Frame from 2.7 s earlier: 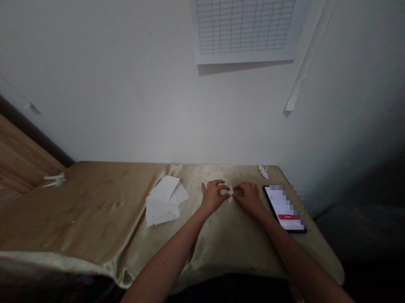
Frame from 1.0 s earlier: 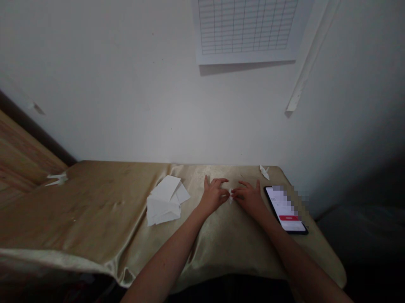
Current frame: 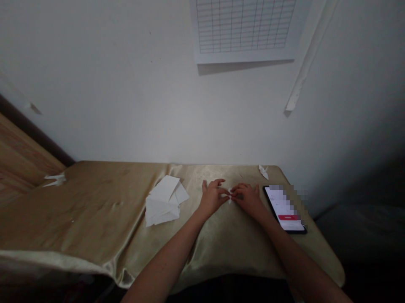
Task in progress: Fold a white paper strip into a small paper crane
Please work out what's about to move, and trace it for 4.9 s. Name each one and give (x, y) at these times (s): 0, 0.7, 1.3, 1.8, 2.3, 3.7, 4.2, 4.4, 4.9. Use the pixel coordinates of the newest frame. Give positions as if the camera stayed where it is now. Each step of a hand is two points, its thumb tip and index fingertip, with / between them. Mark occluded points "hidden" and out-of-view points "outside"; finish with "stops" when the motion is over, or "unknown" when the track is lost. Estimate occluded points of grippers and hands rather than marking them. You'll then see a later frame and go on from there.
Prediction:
left hand: (229, 198)/(230, 196) (224, 196)/(232, 198) (226, 197)/(230, 195) (228, 196)/(226, 187) (228, 196)/(228, 186) (228, 193)/(228, 192) (230, 192)/(229, 188) stops

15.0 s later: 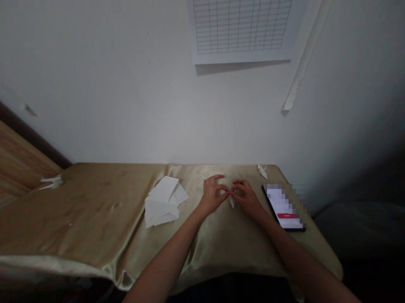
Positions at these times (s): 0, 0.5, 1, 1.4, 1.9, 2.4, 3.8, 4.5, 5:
small white paper crane: (232, 199) (232, 199) (227, 189) (228, 189) (231, 190) (230, 193) (231, 195) stops
left hand: (229, 193)/(229, 192) (229, 192)/(229, 191) (222, 184)/(222, 185) (223, 185)/(224, 185) (223, 185)/(227, 179) (226, 191)/(225, 190) (228, 195)/(227, 196) stops

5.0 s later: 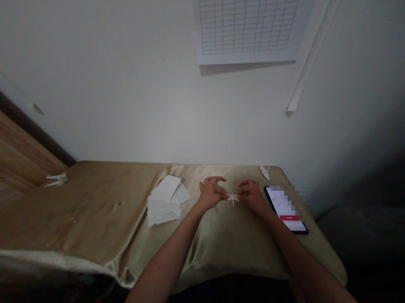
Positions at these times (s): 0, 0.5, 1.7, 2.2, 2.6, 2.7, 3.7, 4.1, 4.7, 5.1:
small white paper crane: (233, 197) (232, 194) (247, 178) (256, 173) stops
right hand: (237, 196)/(238, 197) (238, 193)/(239, 196) (254, 181)/(255, 184) (261, 172)/(268, 176) (265, 170)/(272, 174) (264, 171)/(271, 173) (235, 193)/(236, 183) stops

